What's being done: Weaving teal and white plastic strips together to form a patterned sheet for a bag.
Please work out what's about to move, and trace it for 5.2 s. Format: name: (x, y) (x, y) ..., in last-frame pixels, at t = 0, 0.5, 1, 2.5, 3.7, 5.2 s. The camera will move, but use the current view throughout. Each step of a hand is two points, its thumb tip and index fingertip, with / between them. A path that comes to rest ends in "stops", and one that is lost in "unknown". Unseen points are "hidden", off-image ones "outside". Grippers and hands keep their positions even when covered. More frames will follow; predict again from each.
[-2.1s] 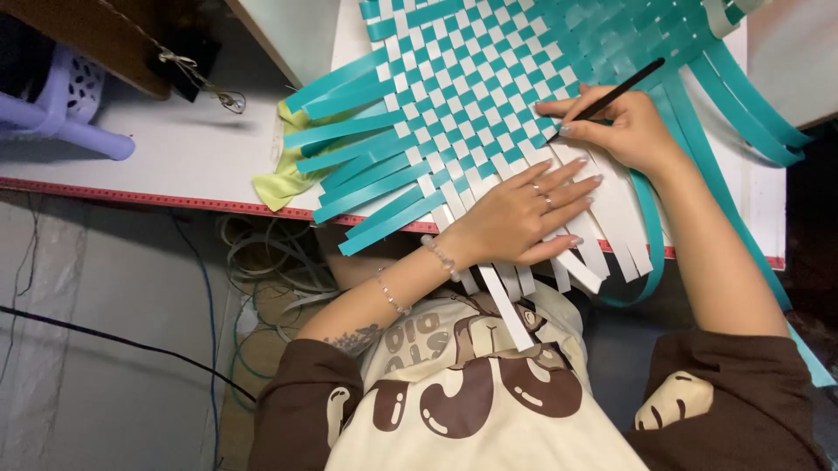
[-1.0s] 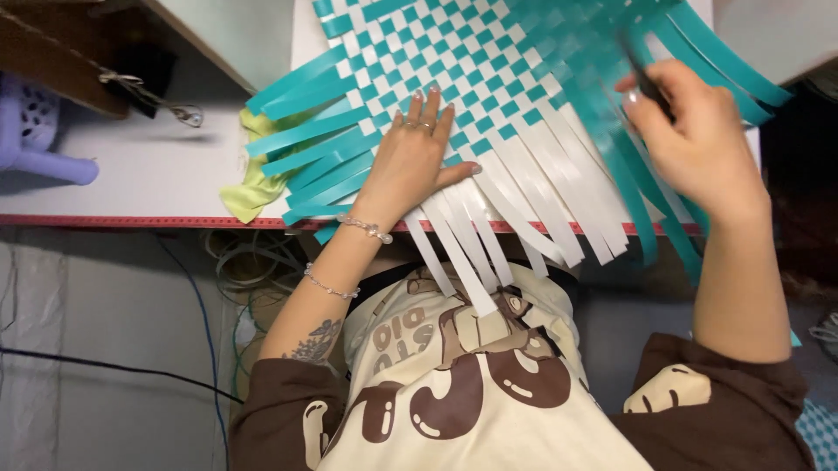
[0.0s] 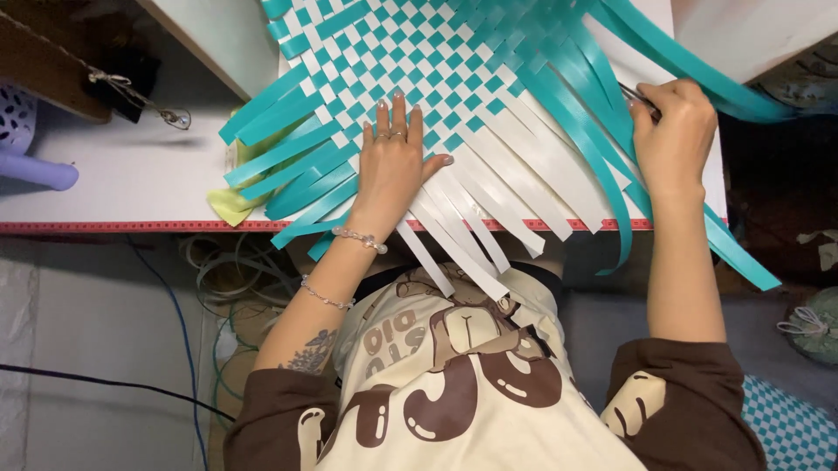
left hand: (450, 159)/(415, 107) (448, 154)/(414, 103) (465, 147)/(413, 99) (440, 130)/(434, 89) (448, 127)/(435, 83) (448, 154)/(450, 117)
right hand: (638, 104)/(642, 85) (558, 210)/(554, 213) (529, 218)/(543, 201) (499, 238)/(493, 259) (493, 229)/(485, 258) (501, 181)/(488, 162)

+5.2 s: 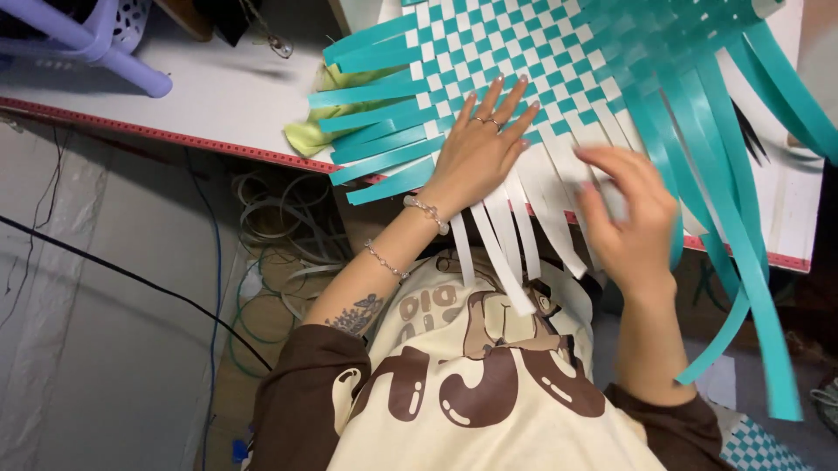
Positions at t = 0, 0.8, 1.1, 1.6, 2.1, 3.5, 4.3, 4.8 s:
teal and white woven sheet: (550, 63) (532, 62) stops
left hand: (528, 142)/(538, 105) (386, 188)/(397, 198) (334, 200)/(365, 178) (397, 164)/(403, 151) (388, 134)/(392, 140) (400, 161)/(409, 172) (421, 117)/(395, 71) (411, 121)/(390, 75)
right hand: (589, 178)/(581, 156) (495, 168)/(452, 143) (461, 179)/(452, 150) (426, 197)/(453, 149) (448, 190)/(437, 151) (445, 189)/(427, 156) (442, 167)/(434, 148) (410, 101)/(399, 64)

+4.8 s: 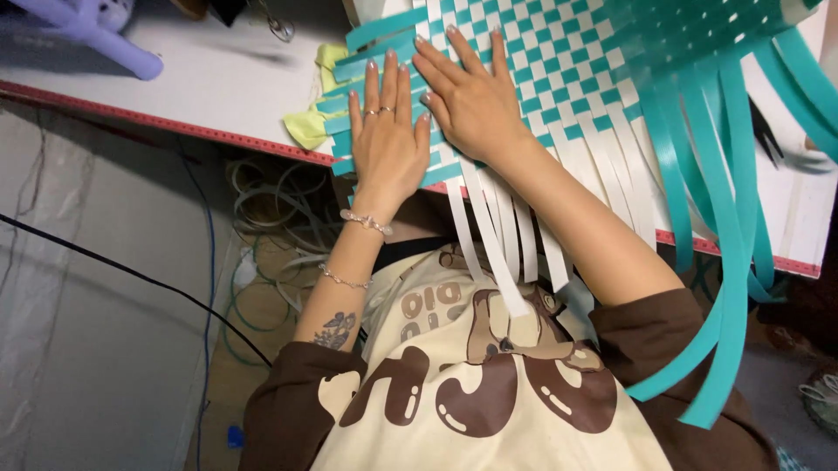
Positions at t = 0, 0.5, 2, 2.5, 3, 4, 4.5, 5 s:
teal and white woven sheet: (553, 63) (546, 72) (554, 74) (550, 73) (561, 72) (568, 82) (572, 67) (560, 79)
left hand: (424, 116)/(404, 67) (422, 115)/(401, 66) (423, 111)/(405, 62) (435, 113)/(421, 81) (443, 185)/(446, 170) (498, 167)/(478, 137) (490, 158)/(483, 134) (492, 155)/(483, 131)
right hand: (424, 95)/(413, 56) (431, 77)/(436, 50) unknown

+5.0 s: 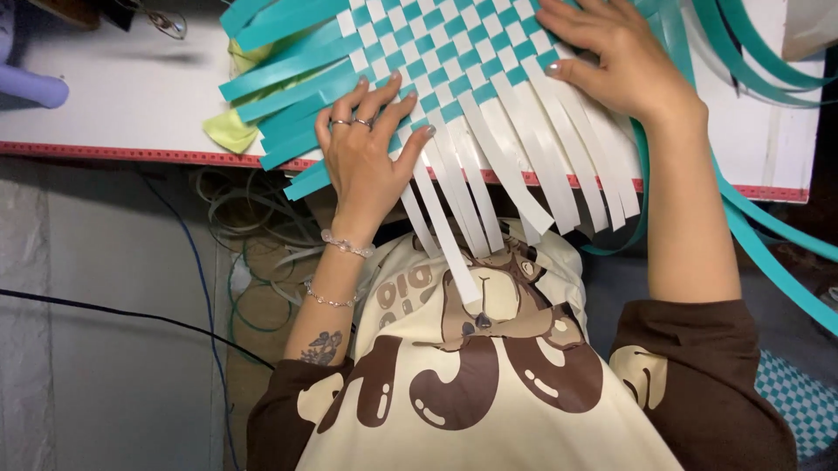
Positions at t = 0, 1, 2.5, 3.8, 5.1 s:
left hand: (428, 126)/(415, 101) (441, 125)/(444, 88) (280, 189)/(290, 166) (384, 105)/(361, 121) (379, 121)/(374, 107)
right hand: (554, 69)/(538, 14) (549, 61)/(533, 20) (417, 114)/(407, 44) (422, 119)/(408, 48) (422, 119)/(410, 50)

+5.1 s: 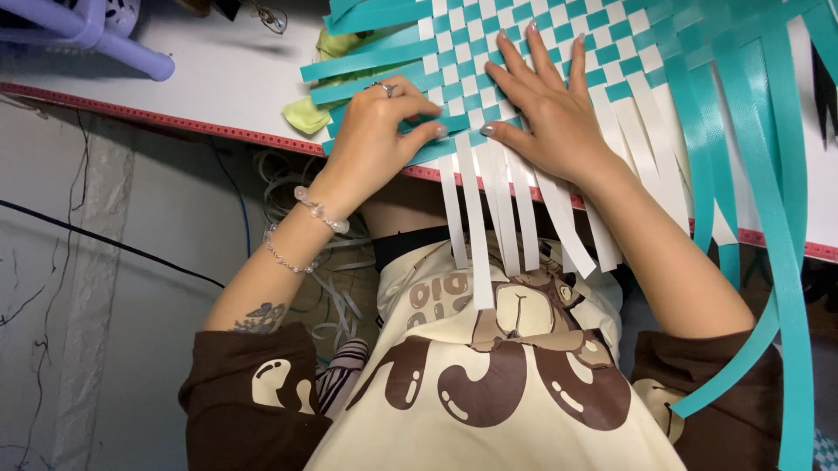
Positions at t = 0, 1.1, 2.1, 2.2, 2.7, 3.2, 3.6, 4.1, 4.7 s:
left hand: (445, 125)/(442, 111) (429, 122)/(433, 116) (372, 129)/(339, 112) (375, 134)/(336, 108) (353, 116)/(322, 124) (437, 99)/(436, 89) (439, 92)/(443, 93) (439, 89)/(444, 92) (433, 93)/(435, 99)

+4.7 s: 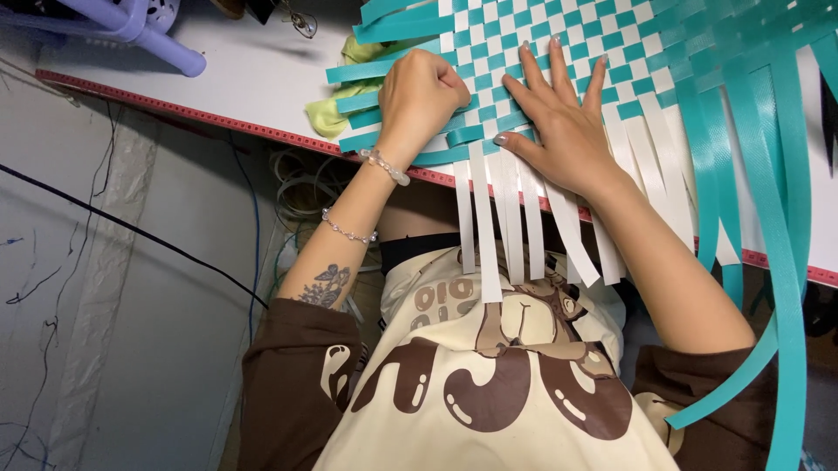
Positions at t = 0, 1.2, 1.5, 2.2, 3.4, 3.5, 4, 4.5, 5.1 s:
left hand: (453, 101)/(454, 107) (468, 89)/(464, 93) (468, 82)/(466, 87) (445, 82)/(445, 80) (469, 94)/(455, 98) (473, 91)/(453, 97) (376, 88)/(348, 80) (382, 95)/(377, 95) (483, 76)/(468, 94)
right hand: (499, 136)/(502, 76) (500, 135)/(502, 75) (500, 134)/(502, 75) (501, 135)/(509, 71) (496, 133)/(508, 60) (498, 132)/(500, 71) (496, 133)/(496, 84) (503, 145)/(497, 96) (502, 147)/(497, 99)

